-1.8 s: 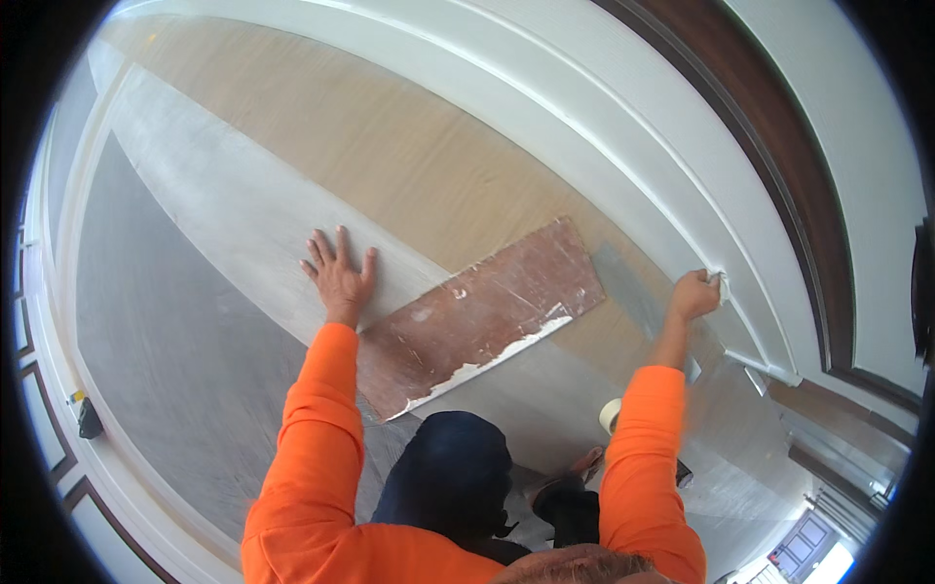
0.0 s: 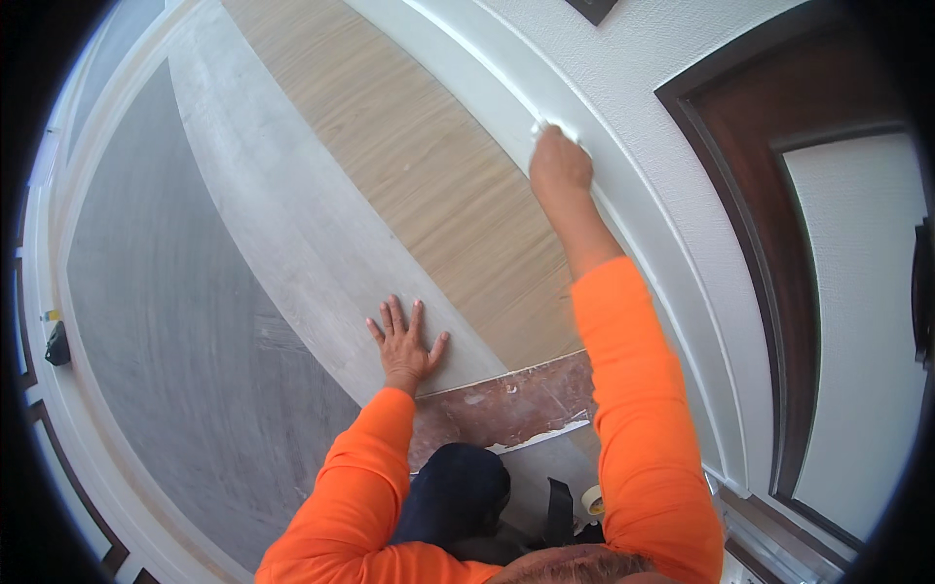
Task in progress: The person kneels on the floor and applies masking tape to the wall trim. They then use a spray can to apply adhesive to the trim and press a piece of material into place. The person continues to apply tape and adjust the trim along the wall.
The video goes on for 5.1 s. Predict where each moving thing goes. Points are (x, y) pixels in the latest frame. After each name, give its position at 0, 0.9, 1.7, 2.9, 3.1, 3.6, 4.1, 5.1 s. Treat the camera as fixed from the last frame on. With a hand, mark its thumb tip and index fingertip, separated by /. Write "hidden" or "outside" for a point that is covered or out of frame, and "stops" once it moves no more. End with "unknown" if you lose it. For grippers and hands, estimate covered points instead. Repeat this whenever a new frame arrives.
reddish-brown wooden board: (511, 409) (511, 409) (511, 409) (511, 409) (511, 409) (523, 400) (513, 379) (482, 353)
white wiping cloth: (555, 131) (615, 250) (673, 361) (543, 534) (547, 520) (529, 514) stops
right hand: (551, 152)/(560, 147) (624, 257)/(626, 239) (666, 382)/(673, 376) (540, 535)/(544, 529) (542, 525)/(542, 519) (529, 521)/(530, 511) (520, 519)/(522, 511) (525, 517)/(525, 517)

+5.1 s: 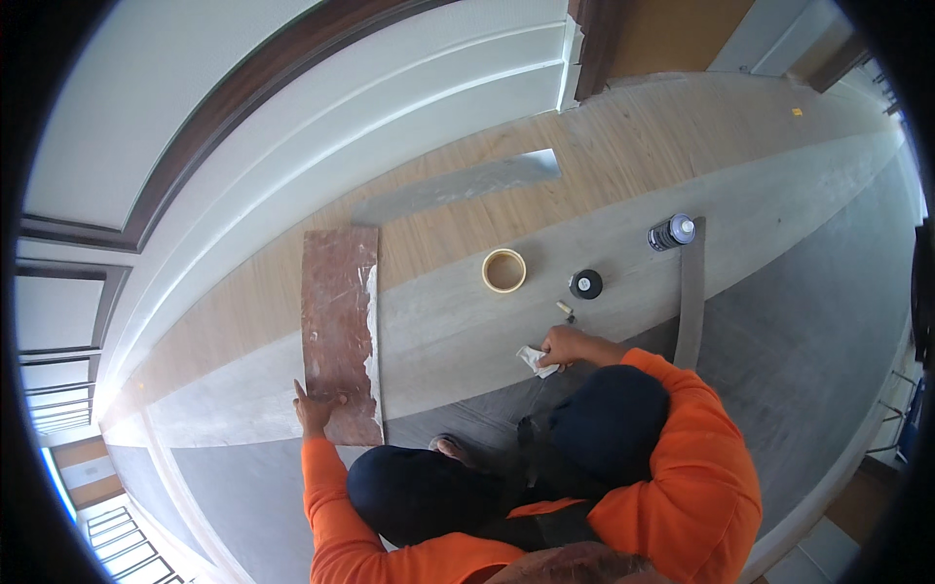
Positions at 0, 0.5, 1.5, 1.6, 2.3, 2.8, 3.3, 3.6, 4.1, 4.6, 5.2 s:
reddish-brown wooden board: (340, 333) (340, 341) (363, 323) (365, 320) (369, 314) (368, 318) (373, 317) (371, 315) (374, 318) (375, 321) (362, 329)
white wiping cloth: (536, 361) (532, 362) (537, 361) (538, 361) (541, 369) (525, 372) (521, 375) (526, 373) stops
left hand: (343, 402)/(291, 381) (341, 409)/(333, 407) (343, 398)/(337, 393) (343, 396)/(337, 390) (352, 363)/(336, 338) (359, 354)/(350, 350) (360, 357)/(350, 357) (359, 358)/(348, 358) (359, 358)/(349, 360) (355, 363)/(346, 366) (353, 358)/(340, 362)
right hand: (537, 365)/(550, 364) (527, 359)/(542, 363) (530, 361)/(545, 359) (528, 356)/(544, 357) (532, 364)/(544, 359) (525, 375)/(532, 369) (517, 376)/(517, 369) (511, 355)/(509, 350) (503, 194)/(500, 172) (501, 196)/(497, 165) (501, 188)/(498, 190)

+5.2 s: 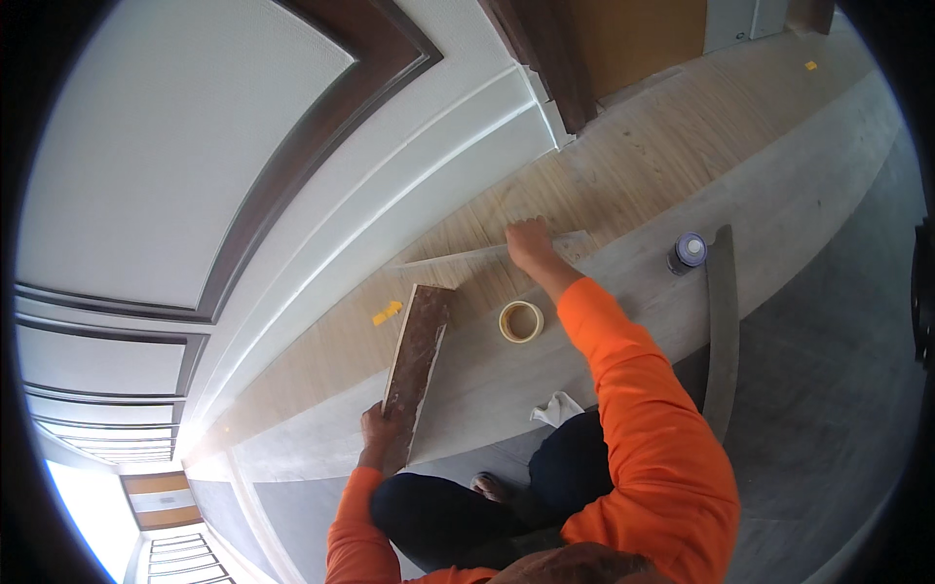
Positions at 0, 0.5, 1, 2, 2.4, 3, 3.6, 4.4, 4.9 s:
reddish-brown wooden board: (412, 381) (417, 378) (414, 377) (432, 305) (427, 313) stops
thin shiny metal strip: (489, 253) (504, 260) stops
left hand: (401, 406)/(392, 410) (408, 408)/(398, 412) (407, 406)/(399, 404) (422, 326)/(414, 324) (417, 332)/(411, 328) stops
right hand: (516, 240)/(515, 243) (542, 255)/(539, 255) (546, 257)/(536, 250) (552, 181)/(561, 168) (547, 211)/(552, 204) (523, 160)/(554, 137) (513, 155)/(550, 137) stops

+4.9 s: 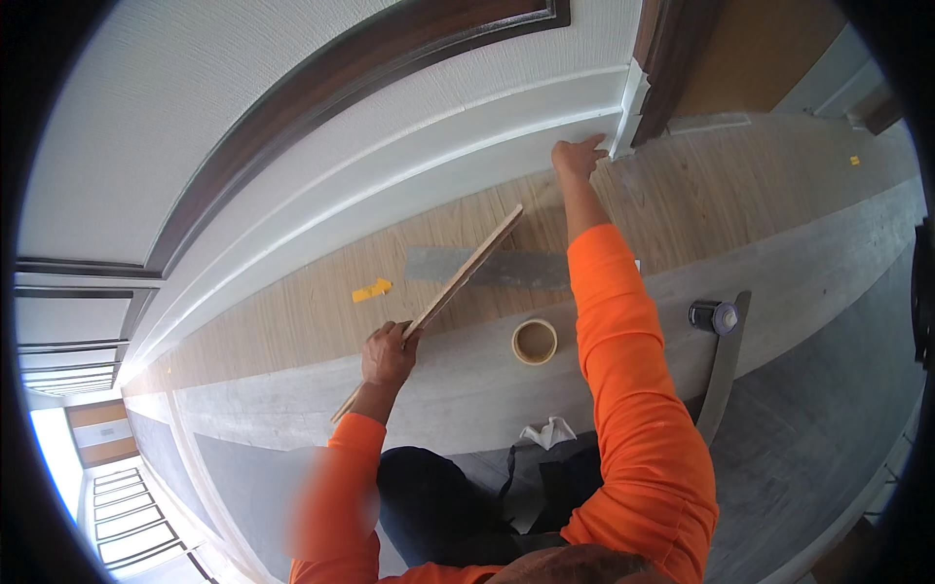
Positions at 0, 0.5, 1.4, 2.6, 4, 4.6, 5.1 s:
reddish-brown wooden board: (431, 308) (432, 309) (434, 309) (432, 309) (430, 308) (411, 330) (390, 359)
thin shiny metal strip: (522, 269) (522, 269) (522, 269) (522, 269) (522, 269) (531, 262) (533, 252)
left hand: (418, 332)/(411, 327) (419, 330)/(413, 326) (421, 331)/(413, 325) (421, 331)/(414, 325) (422, 328)/(414, 320) (404, 348)/(395, 342) (386, 374)/(378, 369)
right hand: (566, 147)/(609, 144) (571, 144)/(615, 140) (557, 138)/(603, 134) (544, 131)/(592, 134) (569, 256)/(576, 241) (596, 273)/(605, 249) (594, 273)/(597, 246)

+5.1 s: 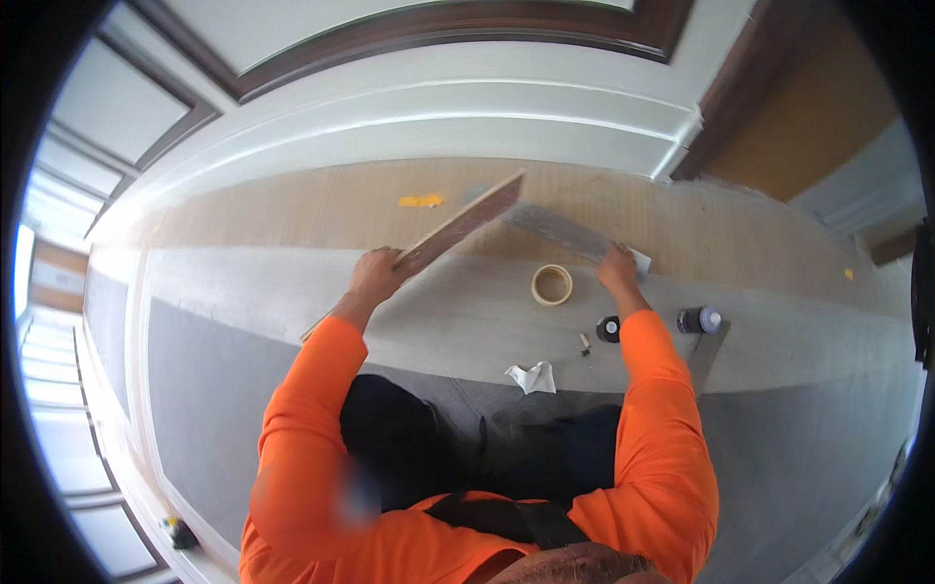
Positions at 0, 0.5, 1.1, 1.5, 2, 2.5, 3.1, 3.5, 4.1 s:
reddish-brown wooden board: (418, 255) (440, 248) (444, 248) (433, 252) (431, 251) (436, 253) (423, 256) stops
white wiping cloth: (532, 378) (532, 378) (519, 380) (525, 357) (530, 361) (539, 372) (549, 387) (545, 384) (560, 389)
right hand: (602, 261)/(611, 242) (610, 257)/(618, 241) (521, 395)/(526, 382) (518, 371)/(525, 368) (525, 368)/(531, 368) (529, 370)/(540, 375) (538, 374)/(547, 376) (543, 371)/(548, 371) (558, 373)/(565, 378)

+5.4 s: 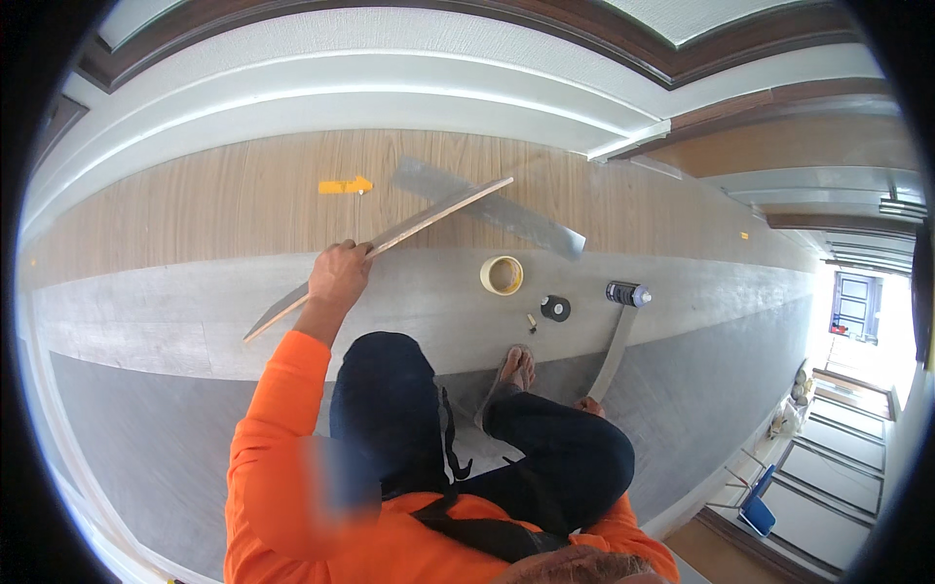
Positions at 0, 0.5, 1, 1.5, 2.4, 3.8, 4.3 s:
reddish-brown wooden board: (373, 248) (368, 242) (362, 239) (360, 237) (331, 254) (333, 281) (351, 255)
white wiping cloth: hidden (567, 361) (547, 366) (551, 360) (574, 359) hidden hidden
thin shiny metal strip: (495, 207) (495, 207) (495, 207) (495, 207) (495, 207) (557, 165) (558, 161)
left hand: (369, 262)/(367, 249) (355, 259)/(348, 250) (335, 265)/(322, 261) (339, 262)/(329, 253) (302, 312)/(293, 295) (311, 335)/(300, 320) (321, 304)/(314, 290)
right hand: (579, 402)/(578, 405) (562, 356)/(579, 350) (556, 364)/(570, 355) (572, 355)/(577, 352) (581, 319)/(589, 311) (568, 193)/(567, 177) (581, 329)/(588, 322)

